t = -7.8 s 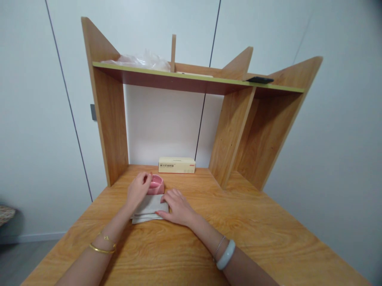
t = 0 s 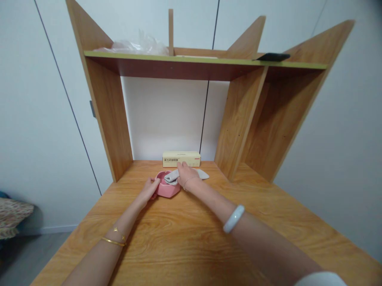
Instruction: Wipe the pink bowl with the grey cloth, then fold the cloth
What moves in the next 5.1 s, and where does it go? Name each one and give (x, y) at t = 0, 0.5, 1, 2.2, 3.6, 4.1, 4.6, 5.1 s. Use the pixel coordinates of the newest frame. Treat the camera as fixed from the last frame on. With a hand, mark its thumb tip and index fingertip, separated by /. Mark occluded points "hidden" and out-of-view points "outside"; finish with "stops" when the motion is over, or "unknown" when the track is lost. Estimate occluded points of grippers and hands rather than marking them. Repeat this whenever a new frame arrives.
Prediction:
pink bowl: (168, 186) (168, 184) (175, 185) (180, 191) (183, 189) (179, 182) (180, 186) (181, 187)
grey cloth: (177, 176) (186, 179) (189, 180) (192, 179) stops
left hand: (161, 179)/(159, 182) (164, 181)/(161, 178) (175, 188)/(173, 177) (177, 190)/(177, 175) (181, 196)/(177, 177) (182, 192)/(170, 172) (177, 194)/(172, 174) (177, 193)/(175, 174)
right hand: (181, 177)/(178, 168) (180, 182)/(182, 176) (183, 188)/(189, 175) (187, 183)/(188, 176) (192, 182)/(193, 175) (190, 182)/(188, 182) (189, 183)/(190, 174) (188, 185)/(189, 181)

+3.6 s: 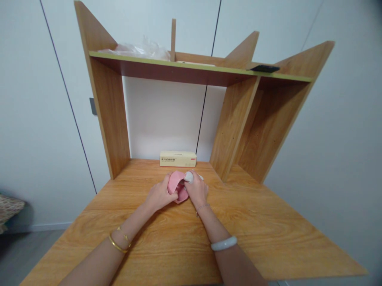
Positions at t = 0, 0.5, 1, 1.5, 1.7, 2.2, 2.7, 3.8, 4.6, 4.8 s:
pink bowl: (178, 187) (174, 180) (176, 184) (176, 185) (178, 188) (176, 181) (178, 187) (176, 179) (174, 186) (173, 187)
left hand: (176, 194)/(173, 175) (177, 189)/(166, 171) (172, 191)/(169, 172) (173, 190)/(171, 173) (175, 194)/(173, 174) (177, 190)/(166, 170) (175, 195)/(173, 172) (178, 189)/(167, 170) (172, 192)/(171, 174) (171, 193)/(171, 174)
right hand: (187, 181)/(188, 174) (185, 180)/(184, 181) (184, 181)/(185, 173) (183, 183)/(184, 180) (184, 181)/(185, 171) (186, 179)/(184, 179) (185, 182)/(186, 176) (187, 178)/(185, 176) stops

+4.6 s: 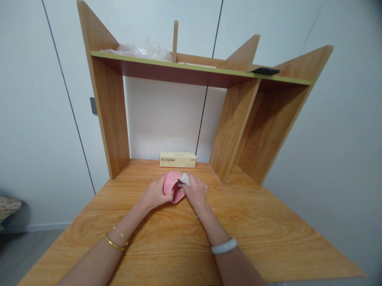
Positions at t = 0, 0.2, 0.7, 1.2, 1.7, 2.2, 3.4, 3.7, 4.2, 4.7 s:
pink bowl: (174, 187) (173, 188) (176, 180) (175, 183) (177, 188) (178, 178) (177, 177) (175, 178) (176, 185) (176, 185)
left hand: (172, 193)/(171, 174) (171, 193)/(171, 175) (177, 191)/(168, 167) (175, 192)/(170, 171) (175, 196)/(174, 173) (179, 190)/(168, 170) (176, 185)/(166, 166) (176, 187)/(167, 169) (176, 190)/(172, 173) (174, 189)/(170, 173)

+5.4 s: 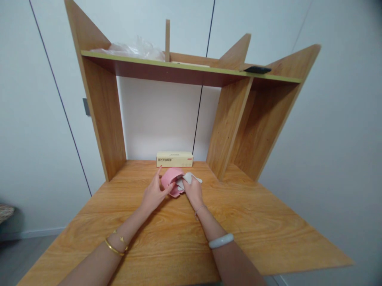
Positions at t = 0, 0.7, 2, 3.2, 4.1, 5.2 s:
pink bowl: (173, 181) (174, 177) (173, 185) (172, 179) (163, 171) (199, 173)
grey cloth: (187, 180) (187, 179) (185, 179) (186, 182) (186, 175) (177, 192)
left hand: (173, 185)/(162, 168) (175, 190)/(167, 175) (173, 192)/(167, 181) (176, 190)/(168, 173) (154, 173)/(157, 180) (164, 177)/(167, 180)
right hand: (185, 179)/(184, 181) (184, 179)/(188, 175) (183, 180)/(186, 169) (183, 180)/(184, 177) (190, 172)/(186, 171) (210, 174)/(207, 172)

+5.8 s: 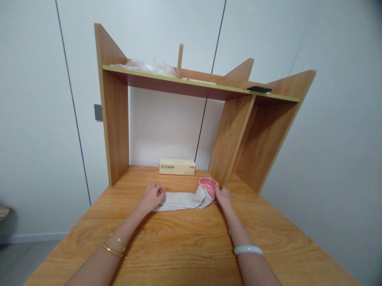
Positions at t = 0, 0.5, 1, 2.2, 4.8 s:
grey cloth: (182, 200) (177, 201) (178, 213) (180, 212) (203, 211)
left hand: (163, 193)/(164, 195) (156, 196)/(158, 193) (154, 200)/(156, 195) (154, 211)/(161, 206) (153, 185)/(157, 186)
right hand: (216, 185)/(215, 187) (198, 193)/(201, 189) (208, 208)/(206, 203) (208, 211)/(205, 211) (215, 185)/(216, 190)

